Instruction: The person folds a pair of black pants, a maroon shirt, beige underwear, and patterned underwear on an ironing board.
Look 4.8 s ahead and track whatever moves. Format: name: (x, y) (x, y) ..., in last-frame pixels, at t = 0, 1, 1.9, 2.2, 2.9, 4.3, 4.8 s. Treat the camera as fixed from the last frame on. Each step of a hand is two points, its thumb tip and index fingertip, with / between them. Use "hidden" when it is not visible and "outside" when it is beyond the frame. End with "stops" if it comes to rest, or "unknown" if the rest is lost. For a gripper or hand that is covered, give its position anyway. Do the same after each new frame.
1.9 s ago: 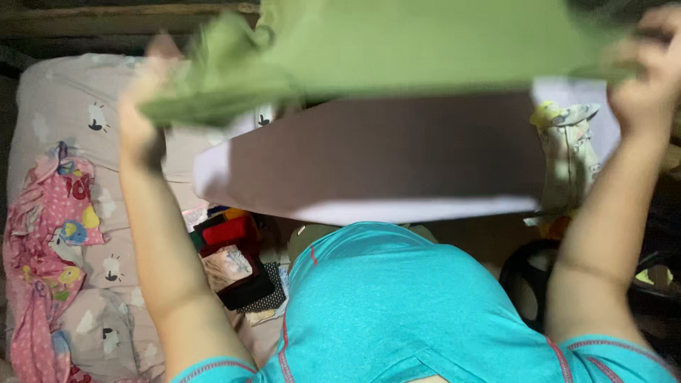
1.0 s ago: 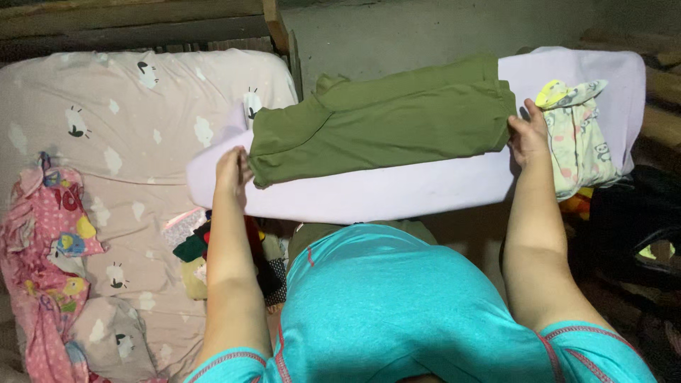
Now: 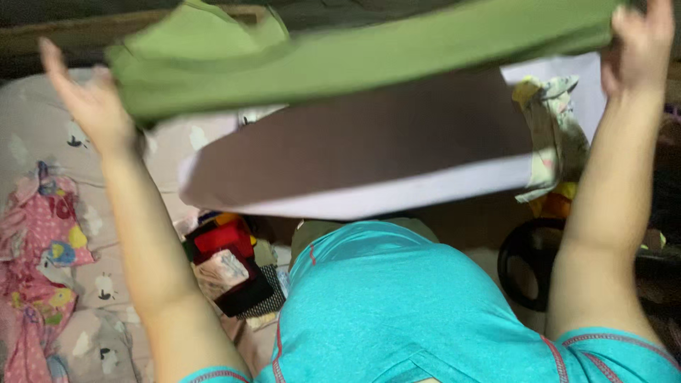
olive green shirt: (362, 59) (374, 129) (379, 128) (377, 133) (377, 140) (373, 134) (376, 143)
left hand: (116, 80)/(61, 58) (305, 189)/(303, 183) (360, 185)/(352, 158) (316, 197)/(303, 174) (259, 178)/(257, 174) (320, 177)/(310, 156) (274, 137)/(255, 125)

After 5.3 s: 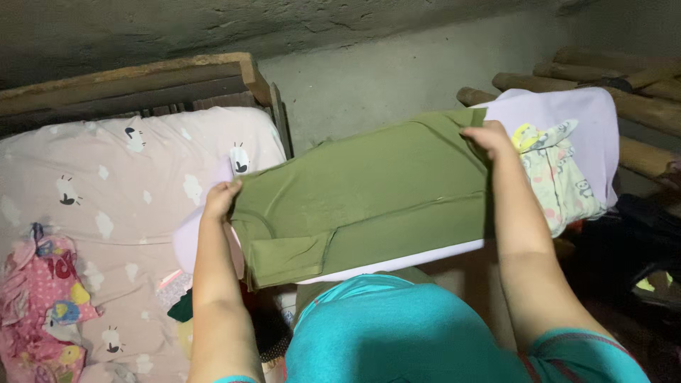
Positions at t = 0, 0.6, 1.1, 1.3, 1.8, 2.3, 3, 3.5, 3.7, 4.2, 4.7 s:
olive green shirt: (362, 197) (362, 202) (363, 213) (365, 221) (368, 225) (369, 226) (368, 222) (364, 221) (370, 223) (365, 221) (342, 242)
left hand: (238, 181)/(240, 186) (203, 183)/(197, 180) (225, 270)/(220, 261) (241, 269)/(237, 265) (347, 242)/(346, 217) (348, 241)/(346, 216) (251, 235)/(239, 229) (246, 234)/(248, 230) (262, 244)/(256, 235) (313, 242)/(306, 219) (376, 228)/(376, 207)
right hand: (466, 128)/(473, 130) (500, 119)/(508, 108) (510, 180)/(516, 165) (502, 198)/(515, 186) (355, 229)/(352, 204) (438, 205)/(439, 181) (326, 225)/(328, 200) (322, 226)/(313, 228) (332, 233)/(322, 215) (451, 188)/(464, 167) (455, 221)/(467, 200)

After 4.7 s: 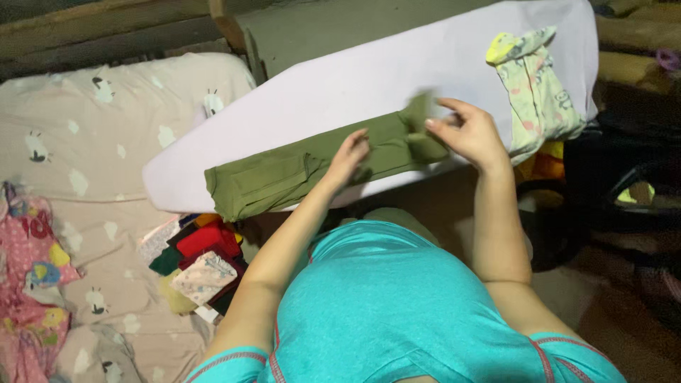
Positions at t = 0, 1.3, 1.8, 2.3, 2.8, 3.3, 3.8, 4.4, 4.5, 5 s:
olive green shirt: (325, 163) (308, 174) (314, 178) (316, 175) (308, 174) (307, 170) (304, 165) (321, 141) (322, 140) (319, 150)
left hand: (358, 147)/(358, 129) (356, 163)/(350, 138) (368, 167)/(344, 148) (354, 149)/(366, 141) (322, 175)/(304, 157) (332, 199)/(306, 152) (314, 175)/(310, 161) (332, 139)/(340, 129) (318, 141)/(334, 131) (323, 173)/(297, 162)
right hand: (434, 124)/(446, 104) (370, 146)/(370, 121) (392, 161)/(409, 129) (367, 156)/(357, 134) (324, 174)/(318, 149) (324, 149)/(323, 125) (350, 142)/(357, 115) (356, 154)/(372, 123) (344, 163)/(351, 124) (320, 154)/(310, 131)

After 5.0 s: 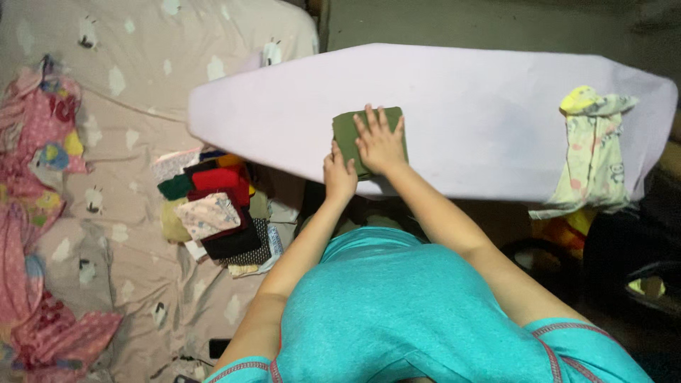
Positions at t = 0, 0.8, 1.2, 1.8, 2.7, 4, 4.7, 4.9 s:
olive green shirt: (364, 138) (336, 197) (258, 238) (207, 275) stops
pale yellow panda-print shirt: (594, 151) (594, 151) (594, 151) (594, 151) (594, 151) (444, 190) (367, 169) (372, 129)
left hand: (353, 161)/(332, 142) (329, 211)/(332, 208) (268, 245)/(269, 237) (216, 253)/(215, 242) (360, 210)/(362, 202) (399, 176)/(404, 175) (301, 134)/(309, 130) (279, 90)/(284, 82)
right hand: (359, 142)/(358, 117) (364, 190)/(374, 181) (300, 225)/(310, 209) (291, 207)/(295, 193) (464, 226)/(470, 219) (523, 194)/(536, 172) (437, 185)/(438, 170) (495, 130)/(493, 117)

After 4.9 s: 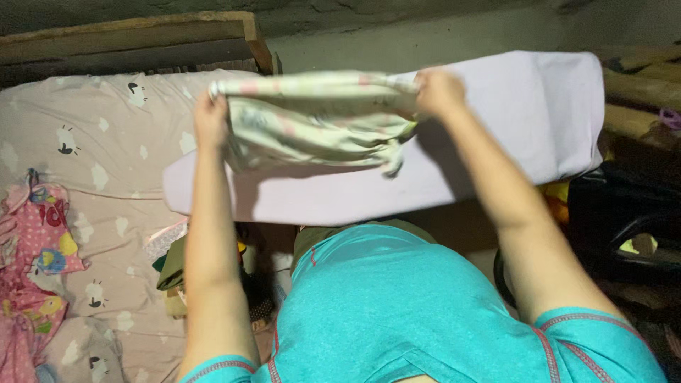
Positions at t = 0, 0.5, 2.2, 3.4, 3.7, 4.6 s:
pale yellow panda-print shirt: (319, 117) (332, 24) hidden (349, 105) (355, 53) (367, 129)
left hand: (223, 94)/(227, 87) (237, 68)/(245, 48) unknown
right hand: (424, 92)/(420, 81) (465, 46)/(488, 0) unknown

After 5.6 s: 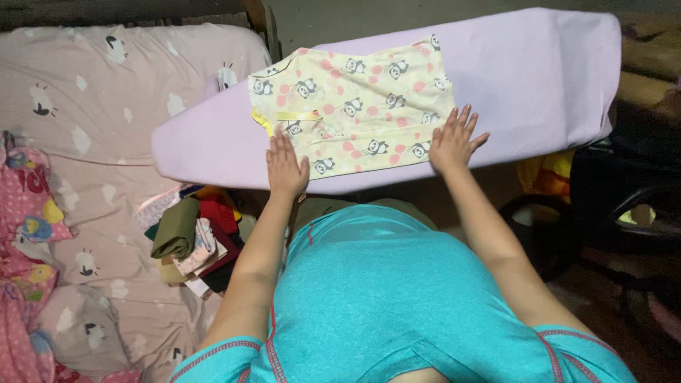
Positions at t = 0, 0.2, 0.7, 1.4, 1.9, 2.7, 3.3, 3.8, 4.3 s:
pale yellow panda-print shirt: (353, 109) (355, 113) (367, 110) (361, 101) (361, 108) (359, 119) (358, 125) (350, 128) (350, 141)
left hand: (304, 159)/(283, 135) (293, 151)/(273, 133) (288, 156)/(285, 149) (292, 159)/(282, 143) (329, 177)/(334, 157) (267, 83)/(259, 87) (267, 81)/(265, 83) (242, 107)/(236, 94) (298, 156)/(300, 139)
right hand: (436, 131)/(454, 110) (393, 142)/(410, 118) (329, 148)/(328, 135) (347, 152)/(343, 137) (402, 144)/(412, 116) (396, 52)/(397, 45) (406, 70)/(406, 48) (448, 96)/(447, 94) (372, 144)/(365, 134)

